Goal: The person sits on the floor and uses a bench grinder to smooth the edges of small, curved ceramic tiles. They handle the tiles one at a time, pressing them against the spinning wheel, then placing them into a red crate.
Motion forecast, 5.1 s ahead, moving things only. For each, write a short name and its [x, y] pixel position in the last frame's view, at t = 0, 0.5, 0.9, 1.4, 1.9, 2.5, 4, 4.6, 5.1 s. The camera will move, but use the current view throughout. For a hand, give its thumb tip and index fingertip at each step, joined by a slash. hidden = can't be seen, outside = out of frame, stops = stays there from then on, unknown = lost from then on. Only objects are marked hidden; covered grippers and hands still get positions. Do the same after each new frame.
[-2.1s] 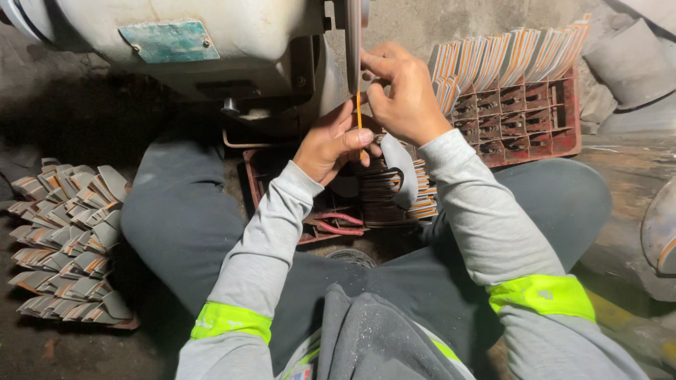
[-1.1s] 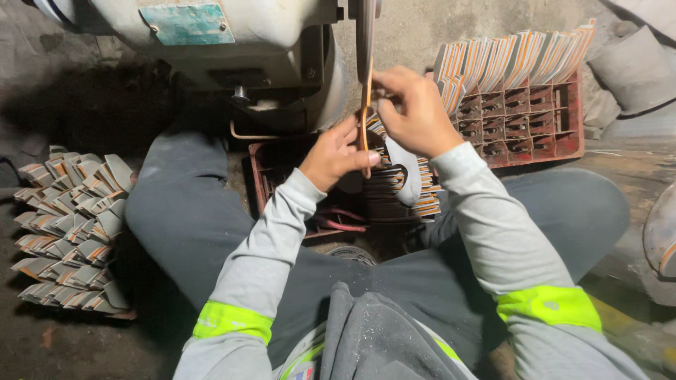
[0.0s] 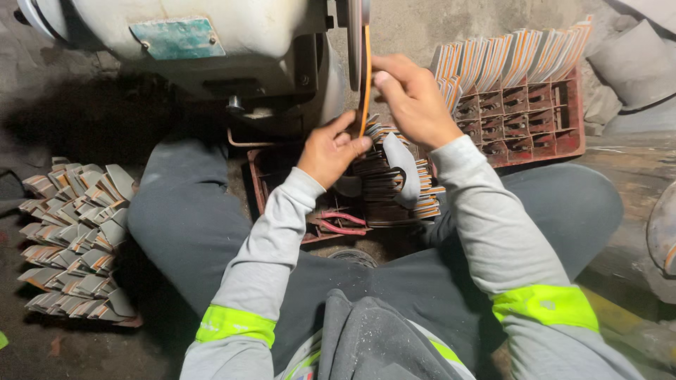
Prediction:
orange curved tile: [367, 80] [361, 89] [367, 135] [361, 88] [361, 118] [360, 80] [358, 70] [361, 90] [371, 134]
left hand: [368, 143]/[361, 113] [368, 140]/[372, 114] [360, 188]/[355, 156] [364, 143]/[369, 122] [369, 172]/[373, 145] [367, 127]/[371, 113] [369, 115]/[370, 101] [369, 157]/[374, 145] [384, 186]/[366, 156]
right hand: [379, 75]/[364, 61] [381, 89]/[358, 49] [401, 140]/[377, 123] [380, 86]/[361, 52] [381, 112]/[361, 82] [379, 88]/[358, 44] [379, 72]/[358, 30] [381, 117]/[358, 66] [403, 152]/[391, 121]

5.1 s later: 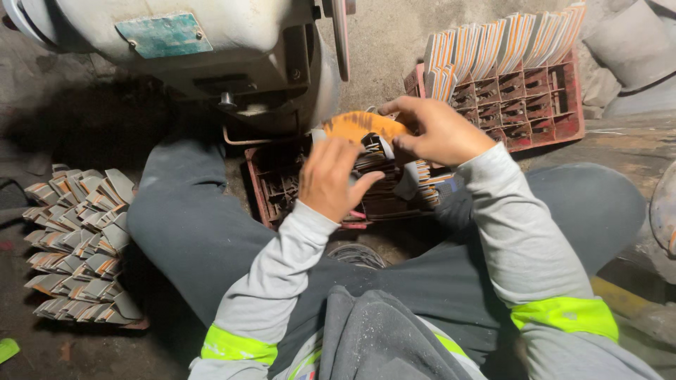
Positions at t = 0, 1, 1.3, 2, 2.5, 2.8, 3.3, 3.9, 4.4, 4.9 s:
orange curved tile: [364, 125] [349, 62] [350, 107] [344, 83] [341, 111] [342, 90] [337, 118] [349, 107] [344, 103] [397, 138]
white-grey curved tile: hidden hidden [319, 135] hidden hidden hidden hidden hidden hidden [333, 170]
left hand: [379, 176]/[359, 146] [367, 117]/[367, 94] [372, 163]/[364, 135] [366, 133]/[365, 101] [345, 156]/[324, 117] [366, 141]/[366, 113] [349, 162]/[329, 125] [361, 163]/[341, 126] [367, 154]/[364, 124] [340, 167]/[337, 133]
right hand: [397, 141]/[384, 111] [375, 72]/[346, 38] [374, 111]/[349, 85] [369, 73]/[342, 39] [388, 125]/[366, 105] [370, 90]/[346, 59] [381, 134]/[360, 110] [382, 116]/[361, 90] [370, 99]/[349, 72] [417, 150]/[416, 146]

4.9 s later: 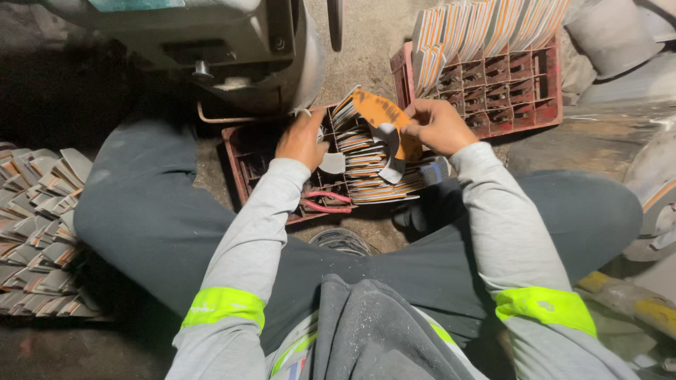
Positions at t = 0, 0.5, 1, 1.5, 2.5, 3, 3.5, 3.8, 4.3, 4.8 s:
orange curved tile: [389, 116] [389, 138] [400, 136] stops
white-grey curved tile: [319, 151] [313, 139] [343, 148] [366, 132] [344, 51] [348, 61] [339, 26] [345, 60] [345, 48] [339, 16]
left hand: [325, 148]/[323, 111] [318, 158]/[323, 156] [341, 162]/[332, 154] [345, 165]/[358, 164] [359, 118]/[358, 101] [354, 130]/[345, 99] [348, 74]/[355, 72] [358, 127]/[359, 107] [356, 112]/[355, 79] [349, 69]/[354, 64]
right hand: [405, 131]/[405, 127] [398, 151]/[409, 134] [361, 154]/[362, 117] [389, 124]/[386, 112] [361, 48]/[340, 7] [361, 73]/[348, 39] [360, 28]/outside [361, 71]/[340, 22] [366, 65]/[344, 15] [358, 30]/outside

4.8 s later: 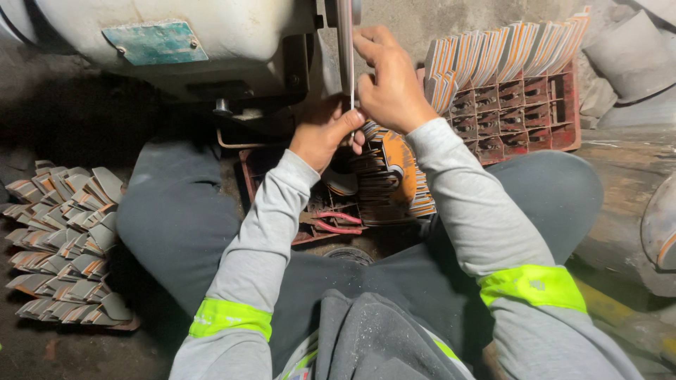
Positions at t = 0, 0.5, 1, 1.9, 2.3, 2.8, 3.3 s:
white-grey curved tile: [352, 69] [369, 137] [355, 74] [365, 140] [371, 166] [363, 99] [352, 68]
left hand: [361, 112]/[366, 105] [362, 183]/[344, 143] [364, 120]/[367, 112] [375, 202]/[358, 187] [353, 202]/[350, 139] [372, 160]/[372, 123] [368, 116]/[369, 104]
right hand: [370, 75]/[348, 34] [392, 154]/[367, 126] [374, 80]/[354, 33] [372, 182]/[363, 135] [389, 174]/[372, 144] [376, 109]/[361, 80] [375, 68]/[346, 28]

